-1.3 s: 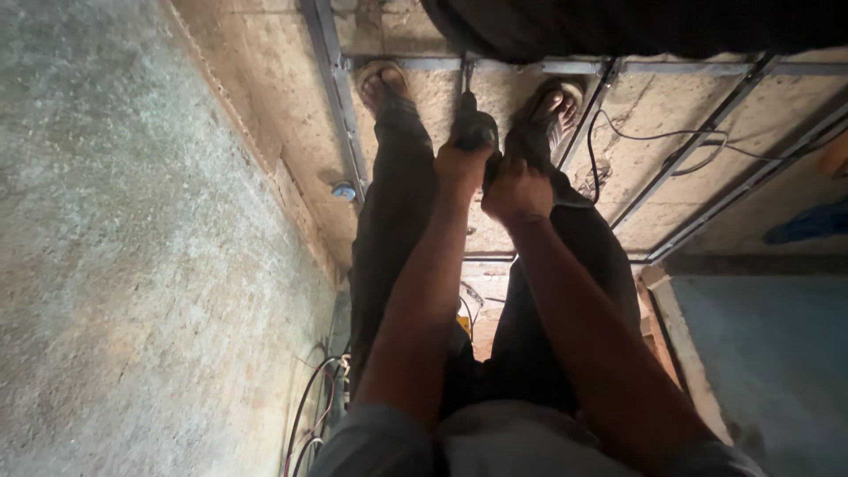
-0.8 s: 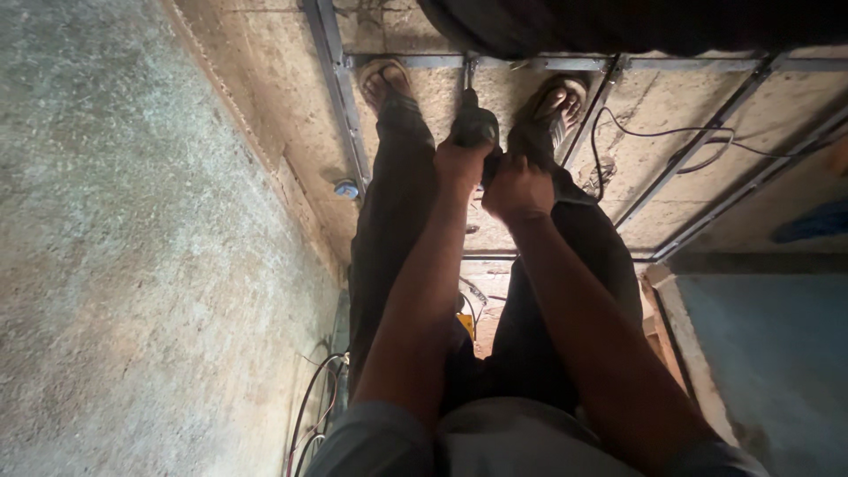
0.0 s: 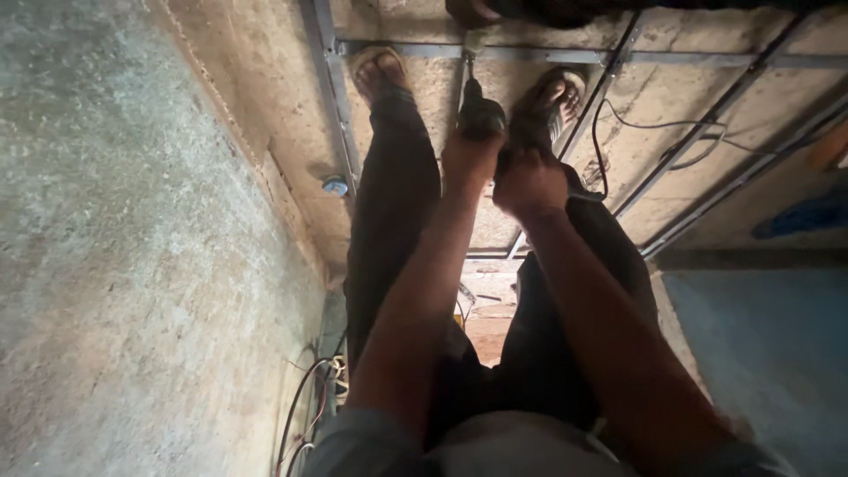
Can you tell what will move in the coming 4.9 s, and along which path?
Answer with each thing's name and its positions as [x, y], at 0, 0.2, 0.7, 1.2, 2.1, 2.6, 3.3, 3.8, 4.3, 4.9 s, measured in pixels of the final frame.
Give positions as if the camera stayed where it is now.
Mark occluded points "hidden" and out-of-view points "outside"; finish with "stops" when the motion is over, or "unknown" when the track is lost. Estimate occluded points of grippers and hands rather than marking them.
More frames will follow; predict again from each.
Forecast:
dark green corded power drill: [480, 117] [477, 110] [480, 113] [480, 112] [481, 112] [476, 110] [477, 111] [487, 105] [488, 101] [487, 110]

